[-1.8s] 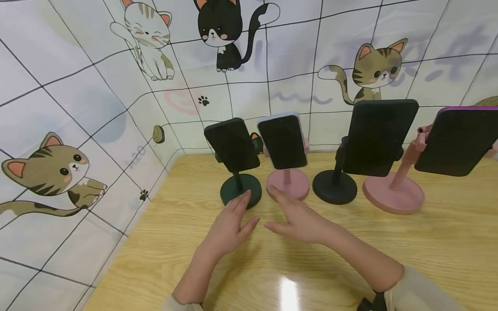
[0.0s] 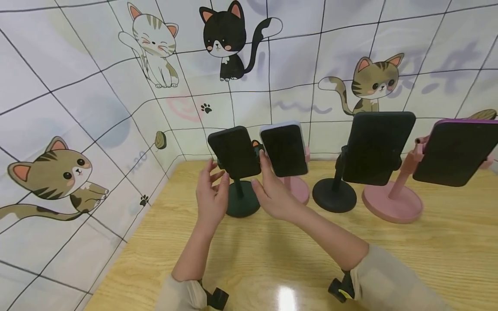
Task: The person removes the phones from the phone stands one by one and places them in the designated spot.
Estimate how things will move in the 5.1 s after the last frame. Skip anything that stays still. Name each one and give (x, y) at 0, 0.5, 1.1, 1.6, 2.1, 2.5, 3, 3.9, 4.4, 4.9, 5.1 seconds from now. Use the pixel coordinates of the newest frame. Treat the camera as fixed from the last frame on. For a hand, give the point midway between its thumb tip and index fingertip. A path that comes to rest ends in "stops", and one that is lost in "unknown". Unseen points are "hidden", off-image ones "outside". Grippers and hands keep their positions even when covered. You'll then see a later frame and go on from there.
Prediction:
dark green phone stand: (239, 186) (238, 186) (238, 186) (237, 188) (237, 189) (240, 196) (247, 207) (284, 224) (312, 229) (321, 232) (321, 233)
black phone: (234, 153) (233, 153) (232, 159) (226, 165) (226, 174) (234, 176) (246, 178) (293, 190) (332, 198) (350, 210) (351, 212)
left hand: (223, 166) (227, 158) (226, 164) (221, 169) (223, 181) (229, 185) (240, 187) (282, 204) (317, 209) (330, 220) (331, 221)
right hand: (259, 165) (258, 160) (257, 161) (250, 168) (249, 178) (256, 179) (267, 182) (315, 197) (352, 205) (368, 220) (369, 223)

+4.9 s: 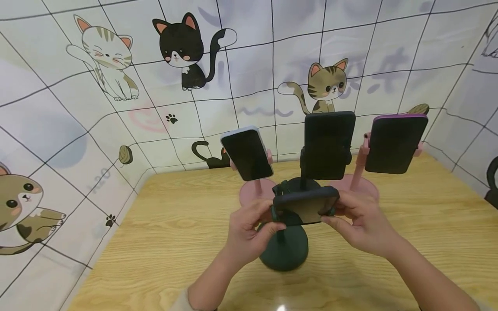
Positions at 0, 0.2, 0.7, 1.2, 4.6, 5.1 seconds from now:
black phone: (305, 206) (306, 207) (306, 206) (301, 210) (320, 224) hidden
left hand: (288, 216) (289, 218) (286, 214) (292, 207) (299, 212) (302, 208)
right hand: (320, 213) (322, 215) (323, 204) (289, 211) (312, 232) unknown

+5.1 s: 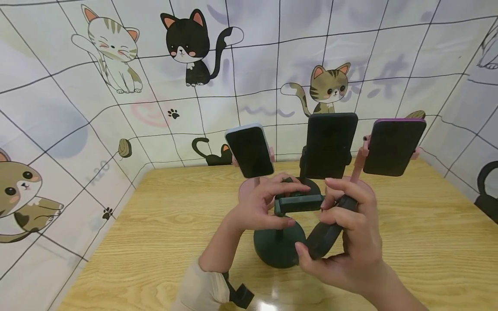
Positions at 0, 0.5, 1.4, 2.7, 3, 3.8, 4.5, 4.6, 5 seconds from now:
dark green phone stand: (280, 225) (284, 225) (279, 221) (211, 184) stops
black phone: hidden hidden (351, 238) (346, 257) stops
left hand: (305, 205) (305, 193) (291, 194) (211, 153) stops

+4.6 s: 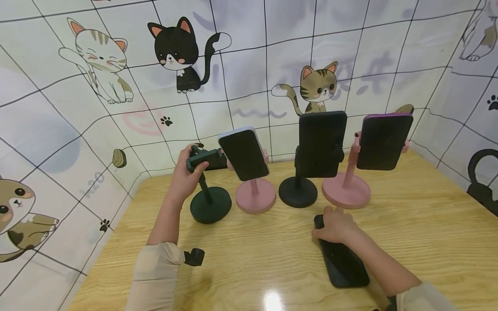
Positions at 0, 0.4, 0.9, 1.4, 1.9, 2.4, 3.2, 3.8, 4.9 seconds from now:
phone in light blue case: (244, 154) (244, 154) (244, 154) (244, 154) (244, 154) (244, 154) (244, 154) (246, 156) (255, 165)
left hand: (205, 154) (204, 154) (204, 157) (205, 157) (204, 156) (199, 168) (241, 171) (242, 172) (249, 177)
right hand: (325, 224) (325, 225) (324, 224) (323, 225) (322, 226) (322, 226) (280, 173) (267, 159) (275, 169)

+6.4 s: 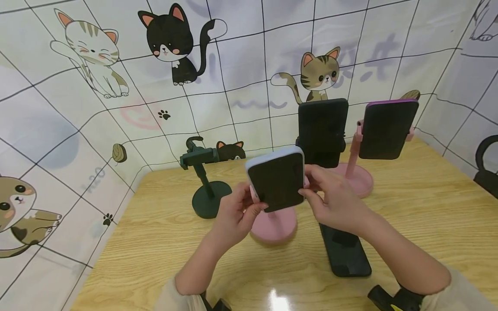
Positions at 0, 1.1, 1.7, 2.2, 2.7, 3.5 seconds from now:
small pink phone stand: (274, 212) (276, 221) (276, 220) (277, 221) (275, 221) (271, 220)
phone in light blue case: (277, 180) (280, 196) (276, 195) (280, 195) (275, 194) (267, 188)
left hand: (266, 201) (269, 215) (264, 215) (266, 216) (265, 209) (273, 195)
right hand: (302, 187) (303, 200) (301, 201) (303, 201) (301, 197) (244, 188)

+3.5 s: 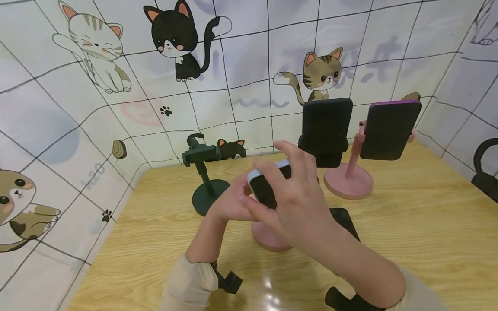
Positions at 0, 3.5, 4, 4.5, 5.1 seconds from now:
small pink phone stand: (275, 217) (272, 216) (274, 216) (278, 212) (273, 195)
phone in light blue case: (273, 184) (280, 199) (318, 203) (356, 206) (387, 220)
left hand: (278, 192) (280, 198) (281, 182) (286, 186) (280, 167)
right hand: (251, 183) (269, 203) unknown

